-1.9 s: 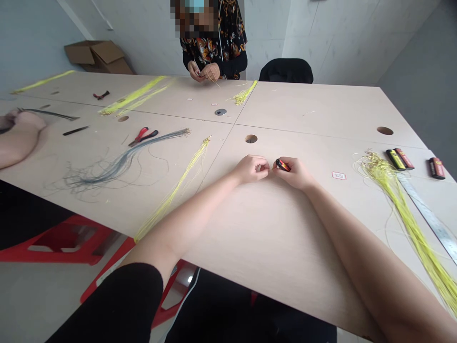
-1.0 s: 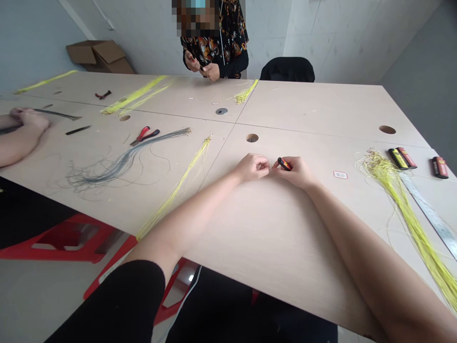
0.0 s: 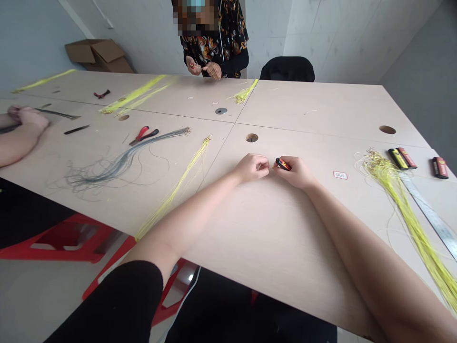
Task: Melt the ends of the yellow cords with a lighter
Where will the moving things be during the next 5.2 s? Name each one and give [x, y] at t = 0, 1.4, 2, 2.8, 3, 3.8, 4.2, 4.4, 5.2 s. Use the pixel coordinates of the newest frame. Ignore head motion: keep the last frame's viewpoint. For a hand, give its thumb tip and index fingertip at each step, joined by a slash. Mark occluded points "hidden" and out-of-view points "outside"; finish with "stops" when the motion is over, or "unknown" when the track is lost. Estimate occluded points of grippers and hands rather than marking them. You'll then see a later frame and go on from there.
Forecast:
black and orange lighter: [283, 164] [292, 163] [289, 165] [286, 166] [286, 166] [283, 167] [289, 162] [297, 157] [292, 158]
single yellow cord: [271, 168] [265, 151] [275, 156] stops
left hand: [265, 170]/[264, 173] [266, 153]/[261, 160] [275, 159]/[270, 168] [277, 160]/[271, 169] [278, 160]/[271, 168] [278, 159]/[271, 168] [276, 161]/[269, 169] [273, 162]/[267, 169] [272, 163]/[267, 169]
right hand: [278, 170]/[280, 173] [289, 148]/[290, 167] [289, 148]/[286, 171] [281, 155]/[287, 172] [280, 157]/[287, 172] [277, 158]/[284, 172] [284, 152]/[286, 167] [279, 157]/[280, 160] [276, 158]/[276, 163]

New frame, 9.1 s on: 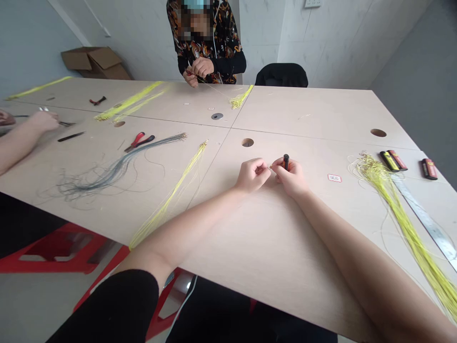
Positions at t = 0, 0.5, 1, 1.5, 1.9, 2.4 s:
single yellow cord: [270, 168] [264, 161] [267, 164] stops

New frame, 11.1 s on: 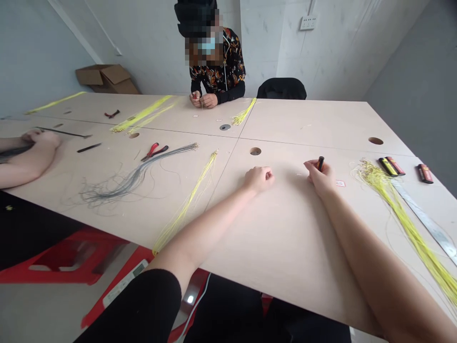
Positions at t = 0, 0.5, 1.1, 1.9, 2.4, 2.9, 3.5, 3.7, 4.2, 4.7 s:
black and orange lighter: [321, 165] [309, 169] [307, 169] [306, 169] [306, 169] [306, 169] [305, 170] [306, 169] [290, 175] [289, 176]
single yellow cord: hidden hidden hidden hidden hidden [218, 153] [265, 164] [273, 170] [278, 177] [279, 178]
left hand: [269, 178]/[270, 180] [268, 176]/[269, 179] [228, 159]/[225, 152] [225, 162]/[224, 151] [223, 161]/[225, 151] [226, 160]/[228, 154] [265, 165]/[267, 161] [272, 172]/[274, 168] [276, 174]/[277, 172] [278, 175]/[278, 174]
right hand: [303, 164]/[305, 167] [298, 171]/[299, 176] [298, 172]/[299, 176] [298, 172]/[299, 176] [298, 172]/[300, 177] [297, 172]/[300, 177] [296, 172]/[298, 176] [291, 173]/[289, 174] [280, 179]/[279, 181] [280, 181]/[281, 184]

